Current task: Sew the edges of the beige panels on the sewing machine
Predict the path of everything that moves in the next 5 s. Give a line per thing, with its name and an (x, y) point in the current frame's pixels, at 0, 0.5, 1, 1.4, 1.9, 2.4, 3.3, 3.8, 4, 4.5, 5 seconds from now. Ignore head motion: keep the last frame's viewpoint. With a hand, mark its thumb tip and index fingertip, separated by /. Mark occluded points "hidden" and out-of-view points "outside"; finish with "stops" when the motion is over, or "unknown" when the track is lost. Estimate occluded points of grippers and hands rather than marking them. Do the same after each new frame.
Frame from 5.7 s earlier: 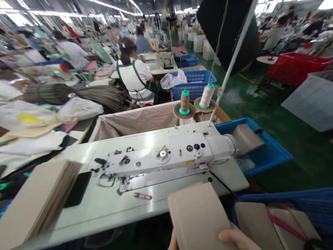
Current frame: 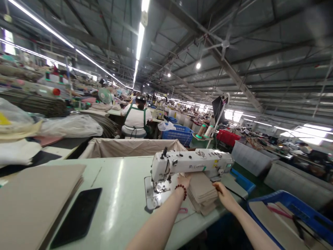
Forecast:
red thread snips: (182, 210) (179, 211) (176, 212) (168, 205) (162, 211) (163, 211) (160, 213) (161, 212) stops
beige panel: hidden (200, 191) (172, 220) outside (143, 245) (146, 244) (144, 212) (147, 218) (145, 218) (145, 203) (144, 189)
left hand: (189, 173)/(187, 172) (191, 184)/(190, 185) unknown
right hand: (220, 194)/(213, 185) (216, 188)/(212, 180) (183, 215)/(178, 209) (171, 208)/(170, 207) (164, 203)/(156, 195) (168, 206)/(157, 197) (168, 209)/(155, 197) (169, 206)/(157, 197) stops

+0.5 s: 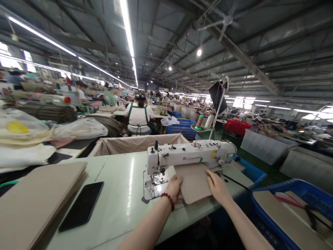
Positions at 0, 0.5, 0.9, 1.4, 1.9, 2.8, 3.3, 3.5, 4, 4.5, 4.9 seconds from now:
red thread snips: (173, 201) (170, 201) (163, 196) (157, 201) (158, 201) (156, 202) (157, 202) stops
beige panel: (194, 182) (163, 209) (127, 241) (135, 231) (139, 230) (139, 202) (141, 207) (140, 207) (141, 194) (140, 181) (140, 174)
right hand: (211, 178)/(208, 171) (175, 205)/(171, 199) (165, 198)/(165, 197) (159, 194)/(151, 187) (163, 196)/(153, 188) (164, 199)/(151, 189) (164, 196)/(152, 188) stops

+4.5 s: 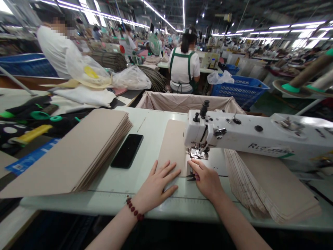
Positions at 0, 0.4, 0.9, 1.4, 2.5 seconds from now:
red thread snips: (194, 177) (193, 177) (194, 177) (194, 176) (226, 228)
beige panel: (174, 147) (176, 140) (176, 132) (176, 132) (153, 205)
left hand: (176, 186)/(182, 171) (181, 178)/(185, 163) (183, 167)/(185, 152) (183, 167)/(186, 153) (167, 202)/(180, 190)
right hand: (201, 174)/(189, 162) (200, 174)/(189, 161) (201, 174)/(190, 161) (200, 174)/(190, 162) (221, 231)/(225, 239)

